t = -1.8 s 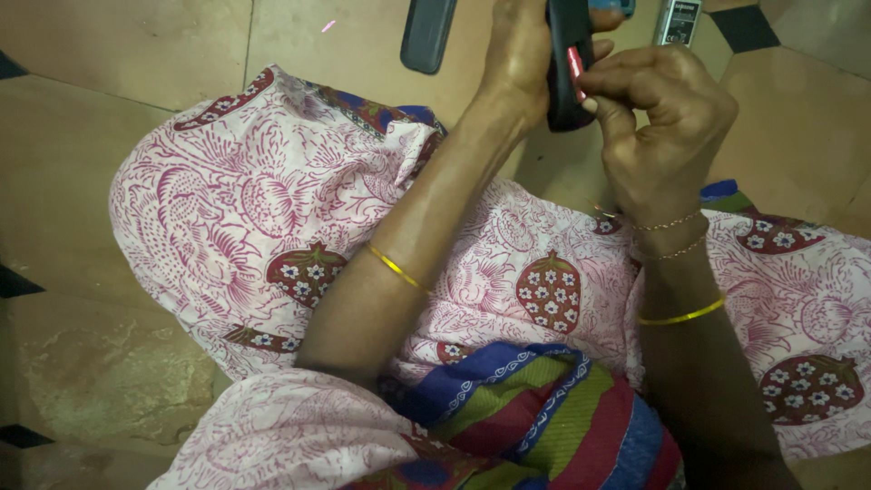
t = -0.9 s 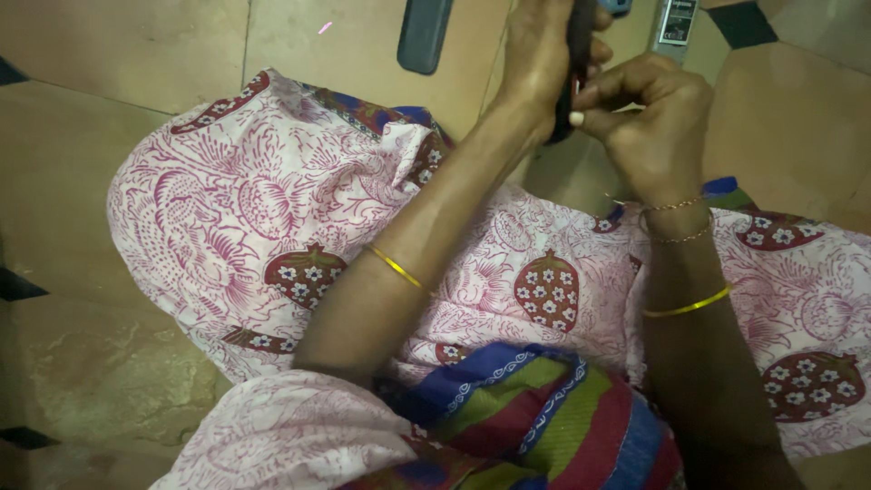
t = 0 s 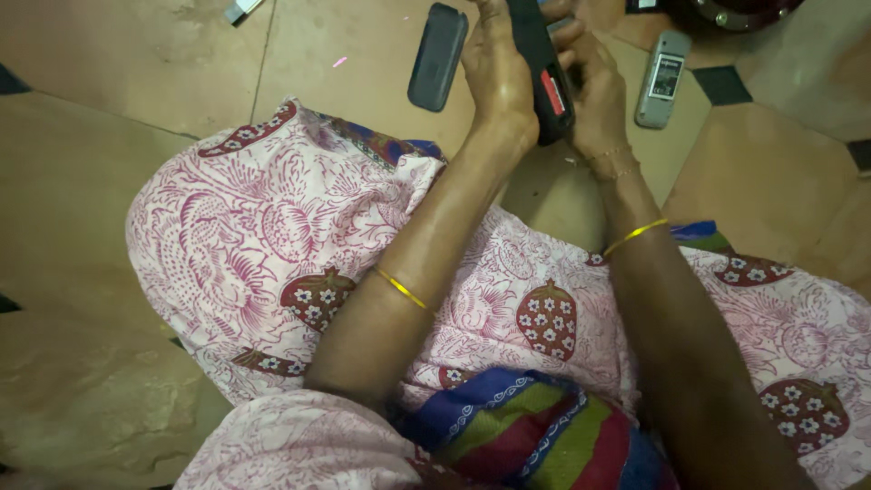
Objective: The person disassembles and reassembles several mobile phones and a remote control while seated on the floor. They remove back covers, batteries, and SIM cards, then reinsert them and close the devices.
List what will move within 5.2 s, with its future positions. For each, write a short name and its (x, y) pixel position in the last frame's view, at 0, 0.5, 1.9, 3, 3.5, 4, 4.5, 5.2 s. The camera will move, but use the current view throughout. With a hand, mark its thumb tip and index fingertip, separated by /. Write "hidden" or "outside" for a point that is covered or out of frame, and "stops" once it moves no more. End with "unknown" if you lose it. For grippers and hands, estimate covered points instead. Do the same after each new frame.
black remote control: (540, 65) (546, 65) (614, 78) (602, 81) (602, 73) (612, 79) (608, 83) (603, 86)
red battery: (553, 93) (557, 96) (629, 108) (615, 102) (611, 68) hidden hidden (610, 111)
small black remote battery cover: hidden hidden (722, 100) (654, 98) (625, 95) (630, 98) (627, 101) (634, 106)
left hand: outside/(533, 0) outside outside/(634, 17) (564, 4)/(614, 20) (557, 2)/(611, 22) (586, 4)/(639, 26) (579, 3)/(633, 28) (571, 1)/(640, 43)
right hand: (552, 74)/(573, 39) (589, 63)/(603, 15) (731, 105)/(746, 64) (668, 119)/(699, 109) (621, 129)/(652, 126) (614, 131)/(649, 138) (611, 131)/(643, 130) (620, 140)/(631, 148)

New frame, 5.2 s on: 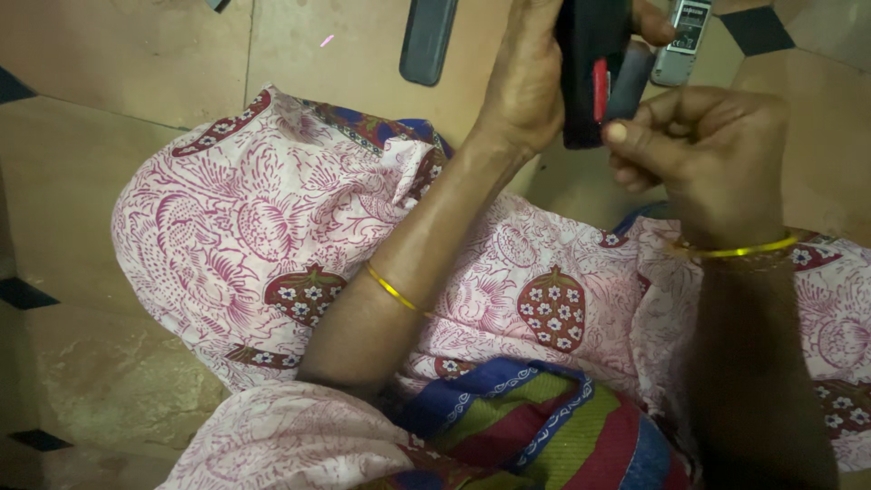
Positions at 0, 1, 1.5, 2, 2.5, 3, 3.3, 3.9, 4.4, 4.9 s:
red battery: (600, 90) (597, 74) (596, 71) (599, 54) (598, 53) (598, 52) (591, 34) hidden hidden hidden
small black remote battery cover: (629, 82) (627, 67) (627, 66) (595, 79) (591, 79) (589, 82) (603, 72) (602, 69) (605, 69) (599, 80)
left hand: outside/(634, 7) outside outside outside outside outside outside outside outside outside/(617, 9)
right hand: (613, 122)/(627, 131) (627, 105)/(653, 66) (622, 110)/(646, 69) (602, 123)/(634, 109) (603, 120)/(622, 109) (597, 110)/(626, 102) (605, 110)/(643, 88) (600, 113)/(627, 91) (596, 108)/(626, 85) (582, 104)/(636, 59)

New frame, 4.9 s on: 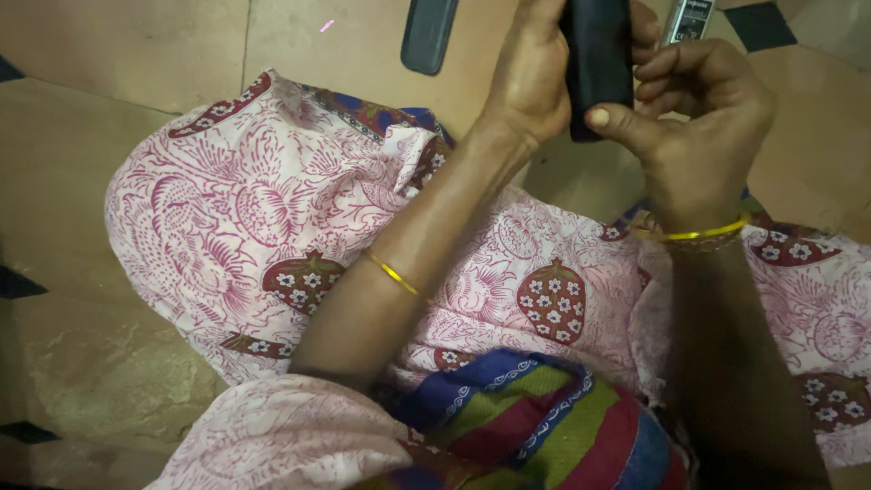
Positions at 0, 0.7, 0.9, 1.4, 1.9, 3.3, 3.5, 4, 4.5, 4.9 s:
black remote control: (599, 60) (644, 34) (622, 34) (628, 19) (631, 7) stops
small black remote battery cover: (606, 76) (650, 44) (629, 44) (629, 24) hidden hidden hidden hidden hidden hidden
grey mobile phone: (689, 22) (689, 22) (689, 22) (689, 22) (689, 22) (613, 11) (610, 11) outside outside outside
dark phone back cover: (427, 31) (427, 31) (427, 31) (427, 31) (427, 31) (427, 31) (427, 31) (541, 40) (681, 51) (820, 61)
Samsung phone battery: (691, 19) (691, 19) (691, 19) (691, 19) (691, 19) outside outside outside outside outside
left hand: outside/(625, 5) outside outside outside outside outside outside outside outside outside
right hand: (588, 101)/(644, 56) (650, 61)/(638, 76) (632, 72)/(626, 75) (620, 68)/(634, 25) (581, 71)/(606, 22) (590, 59)/outside (605, 57)/(645, 8) (517, 56)/(525, 25) (520, 79)/(514, 43) (846, 76)/outside

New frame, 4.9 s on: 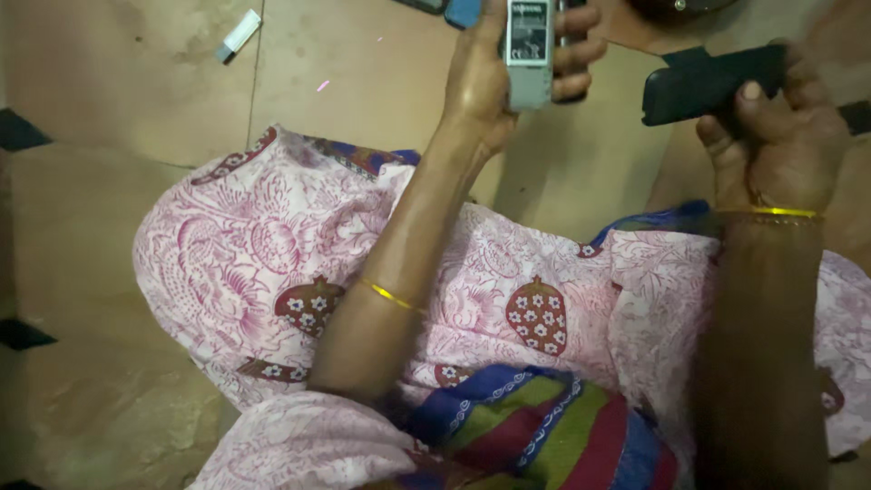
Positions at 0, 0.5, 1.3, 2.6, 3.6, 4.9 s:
grey mobile phone: (528, 44) (573, 55) (576, 84) (576, 90) (555, 72) (588, 92)
dark phone back cover: (713, 84) (679, 96) (651, 90) (678, 99) (543, 140) hidden
Samsung phone battery: (528, 30) (573, 46) (581, 71) (612, 61) hidden hidden
left hand: outside (545, 6)/(610, 17) (562, 38)/(603, 39) (578, 39)/(612, 57) (518, 20)/(571, 42) (566, 27)/(596, 55)
right hand: (738, 95)/(764, 56) (737, 77)/(737, 49) (616, 100)/(645, 61) (642, 74)/(686, 50) (561, 91)/(579, 70) (601, 63)/(626, 57)

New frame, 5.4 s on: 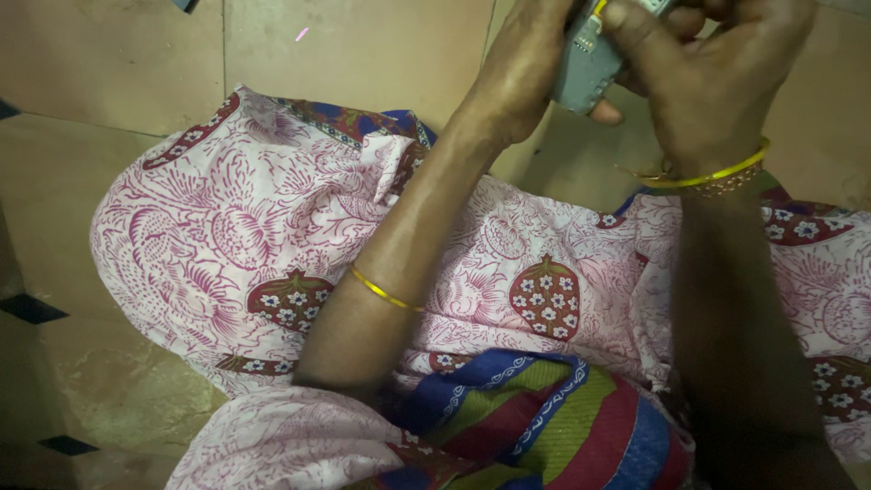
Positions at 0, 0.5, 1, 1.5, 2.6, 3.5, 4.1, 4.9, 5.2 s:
grey mobile phone: (599, 48) (604, 52) (597, 44) (589, 69) (572, 26) (569, 12) (583, 14) (576, 12) (572, 18)
yellow SIM card adapter: (600, 8) (606, 26) (596, 11) (608, 8) outside outside (661, 11) (649, 3) (642, 4)
small white SIM card: hidden hidden hidden hidden outside outside (655, 12) hidden hidden
left hand: outside outside/(629, 23) outside/(625, 13) outside/(616, 38) outside (630, 4)/outside (632, 10)/(628, 4) (625, 3)/(623, 0) outside/(612, 17)
right hand: (635, 18)/(661, 21) (631, 10)/(660, 30) outside (635, 17)/(628, 16) outside outside outside/(687, 14) outside outside

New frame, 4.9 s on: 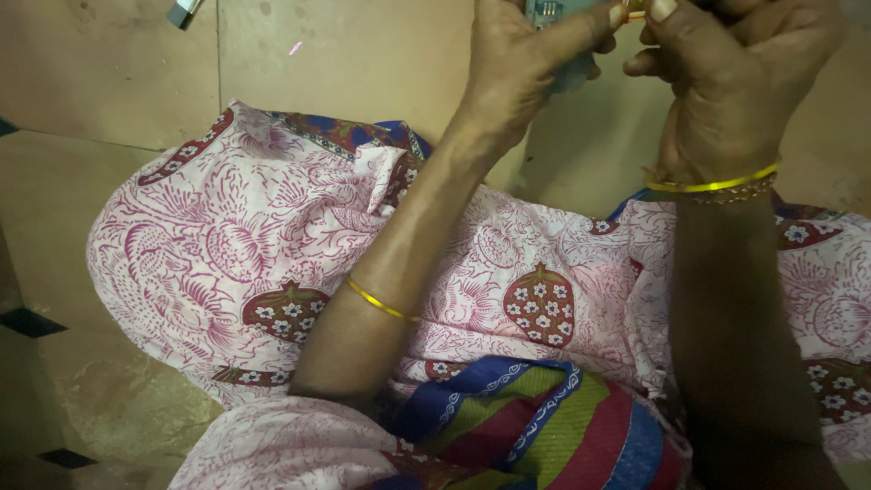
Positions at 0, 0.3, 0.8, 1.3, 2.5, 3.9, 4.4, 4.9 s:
grey mobile phone: (563, 19) (559, 25) (548, 14) (551, 23) (618, 15) outside outside outside
yellow SIM card adapter: (634, 10) (628, 11) hidden hidden (685, 47) outside outside (659, 10)
small white SIM card: hidden hidden (544, 211) (544, 211) hidden (713, 31) (695, 34) (698, 13)
left hand: (610, 10)/(609, 7) (606, 7)/(599, 23) outside outside (662, 43)/outside outside outside (635, 5)/outside
right hand: outside/(676, 1) (661, 5)/(675, 2) (521, 298)/(492, 260) (545, 219)/(554, 216) (556, 152)/(561, 153) (722, 44)/(731, 31) (706, 33)/(721, 13) (709, 23)/(720, 15)

